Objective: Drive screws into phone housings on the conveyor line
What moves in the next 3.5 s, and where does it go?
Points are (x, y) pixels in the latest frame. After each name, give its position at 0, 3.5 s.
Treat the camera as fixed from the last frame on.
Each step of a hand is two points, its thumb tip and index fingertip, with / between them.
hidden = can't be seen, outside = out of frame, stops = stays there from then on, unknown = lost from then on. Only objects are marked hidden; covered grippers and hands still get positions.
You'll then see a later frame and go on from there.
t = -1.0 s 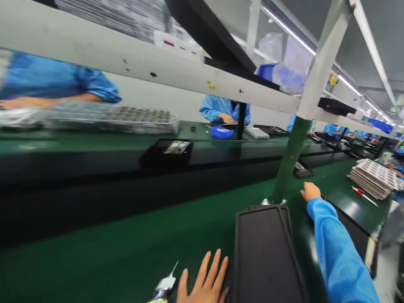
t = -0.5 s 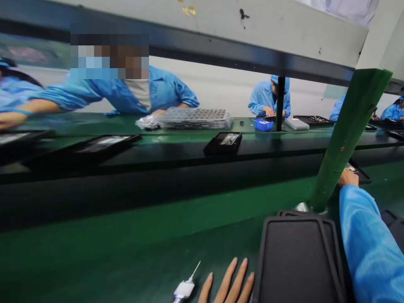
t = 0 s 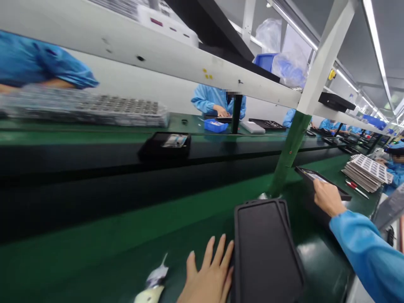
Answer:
black foam tray: (322, 184) (270, 302)
phone with yellow tab: (318, 178) (271, 294)
left hand: (226, 270)/(233, 242) outside
right hand: (321, 192)/(317, 189) outside

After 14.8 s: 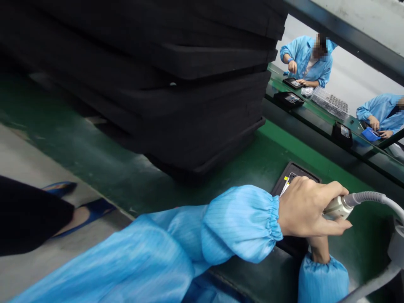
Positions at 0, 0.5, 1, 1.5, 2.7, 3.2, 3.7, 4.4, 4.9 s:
cream electric screwdriver: (333, 207) (334, 207) (361, 232) (342, 236) hidden (341, 227) stops
phone housing with exposed battery: hidden hidden hidden hidden hidden hidden (372, 275) (344, 237) (339, 235)
left hand: (346, 227)/(345, 199) (349, 228)/(345, 196) (339, 189)/(342, 168) (275, 181)/(278, 177) unknown

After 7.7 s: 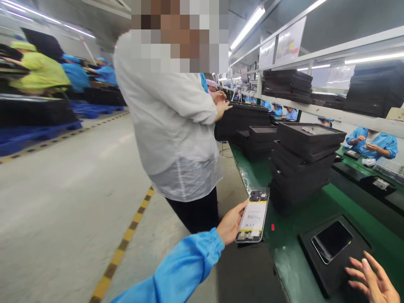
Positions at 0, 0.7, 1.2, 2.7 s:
phone housing with exposed battery: (253, 216) (307, 274) (305, 273) (309, 277)
left hand: (252, 203)/(259, 207) (316, 263)/(321, 262) (310, 248)/(313, 256) (304, 243)/(316, 256)
right hand: (359, 260)/(361, 252) (316, 267)/(314, 244) (340, 250)/(339, 249) (330, 252)/(329, 245)

